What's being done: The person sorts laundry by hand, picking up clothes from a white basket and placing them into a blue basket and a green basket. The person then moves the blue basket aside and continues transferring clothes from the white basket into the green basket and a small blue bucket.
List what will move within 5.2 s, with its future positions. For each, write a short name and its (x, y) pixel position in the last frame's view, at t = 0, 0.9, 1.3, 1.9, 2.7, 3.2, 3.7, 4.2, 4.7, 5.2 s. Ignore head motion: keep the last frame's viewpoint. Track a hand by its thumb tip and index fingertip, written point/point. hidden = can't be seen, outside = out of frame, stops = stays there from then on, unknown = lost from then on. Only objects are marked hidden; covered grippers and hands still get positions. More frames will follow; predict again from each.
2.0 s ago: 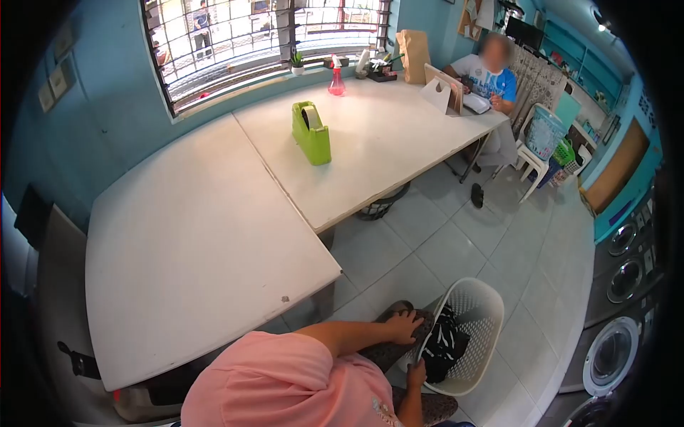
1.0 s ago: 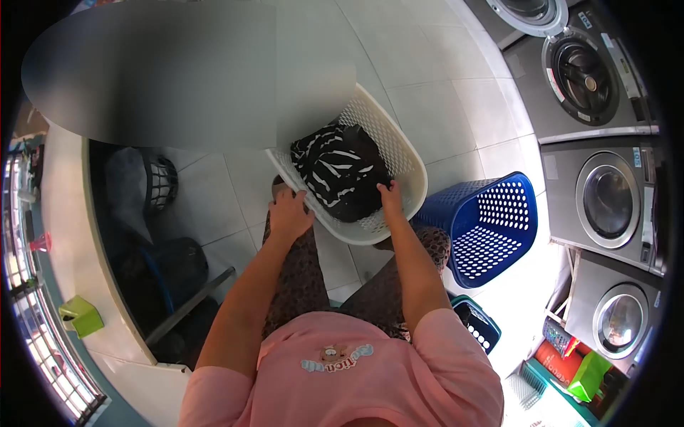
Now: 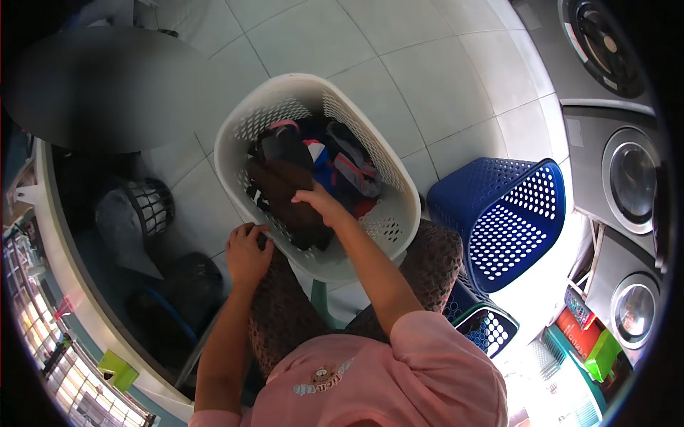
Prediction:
brown garment: (286, 194) (286, 204) (292, 184) (477, 426) (480, 383) (439, 285) (441, 298) (446, 324) hidden hidden
gray shorts with pink stripes: (353, 160) hidden hidden hidden hidden (301, 165) (310, 257) (347, 379) (383, 392) (513, 334)
blue garment with red trim: (323, 171) (338, 182) (341, 170) stops
left hand: (269, 242)/(265, 230) (275, 251)/(266, 233) (270, 242)/(265, 230) (273, 247)/(265, 232) (307, 251)/(314, 238) (321, 193)/(324, 183) (287, 211)/(288, 199) (291, 321)/(290, 316) (302, 344)/(302, 327) (270, 307)/(257, 280)
right hand: (294, 196)/(290, 181) (362, 205)/(359, 197) (309, 190)/(318, 184) (540, 346)/(546, 333) (525, 355)/(525, 353) (431, 309)/(444, 298) (441, 312)/(454, 299) (391, 316)/(403, 301) (488, 361)/(486, 349) (561, 402)/(579, 394)

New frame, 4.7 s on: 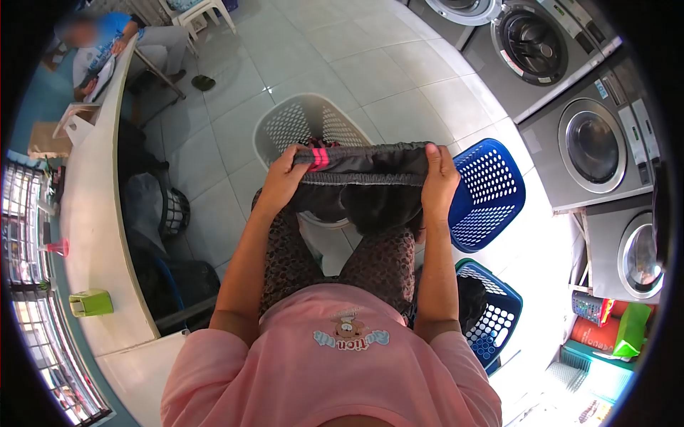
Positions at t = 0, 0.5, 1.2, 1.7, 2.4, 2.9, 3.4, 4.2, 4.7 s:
brown garment: hidden hidden hidden (406, 175) hidden hidden hidden hidden (469, 347)
gray shorts with pink stripes: (363, 181) (466, 179) (442, 256) (397, 191) hidden hidden (435, 245) (537, 290) (491, 322)
black garment with pink trim: hidden (335, 181) (335, 181) (342, 174) (384, 190) (398, 222) (367, 176) (538, 257) (515, 315)
left hand: (307, 163)/(308, 154) (285, 172)/(280, 159) (284, 190)/(281, 178) (331, 162)/(329, 148) (400, 222)/(409, 206) (396, 228)/(404, 213) (376, 189)/(369, 183) (306, 188)/(304, 180) (285, 198)/(285, 191)
right hand: (430, 147)/(430, 152) (551, 189)/(561, 173) (478, 213)/(481, 214) (397, 180)/(396, 173) (411, 203)/(412, 190) (431, 248)/(432, 231) (455, 226)/(465, 213) (576, 322)/(588, 321) (538, 318)/(549, 320)

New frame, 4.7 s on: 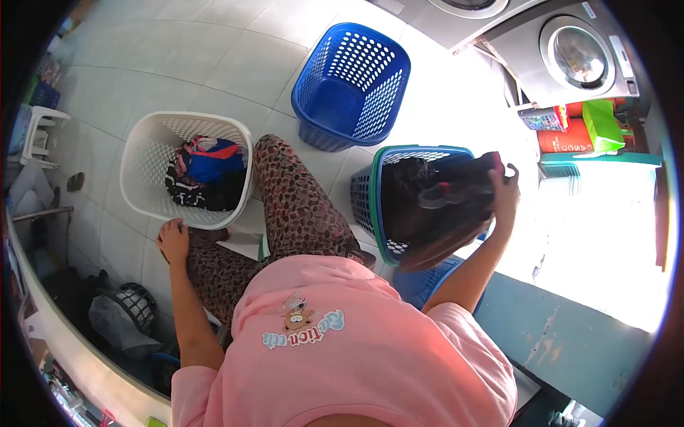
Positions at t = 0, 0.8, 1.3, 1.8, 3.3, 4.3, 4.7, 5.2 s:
blue laundry basket: (349, 88) (349, 88) (352, 84) (351, 82) outside stops
brown garment: (438, 243) (418, 197) stops
left hand: (183, 228)/(179, 222) (183, 227)/(180, 223) (186, 229)/(182, 225) (185, 225)/(179, 220) (183, 222)/(177, 219) (222, 234)/(216, 224) (234, 230)/(226, 218) (234, 227)/(227, 215)
right hand: (496, 170)/(510, 165) (384, 237)/(385, 236) (372, 133)/(378, 125) (292, 117)/(307, 95) (209, 104)/(206, 97) (243, 203)/(239, 198) stops

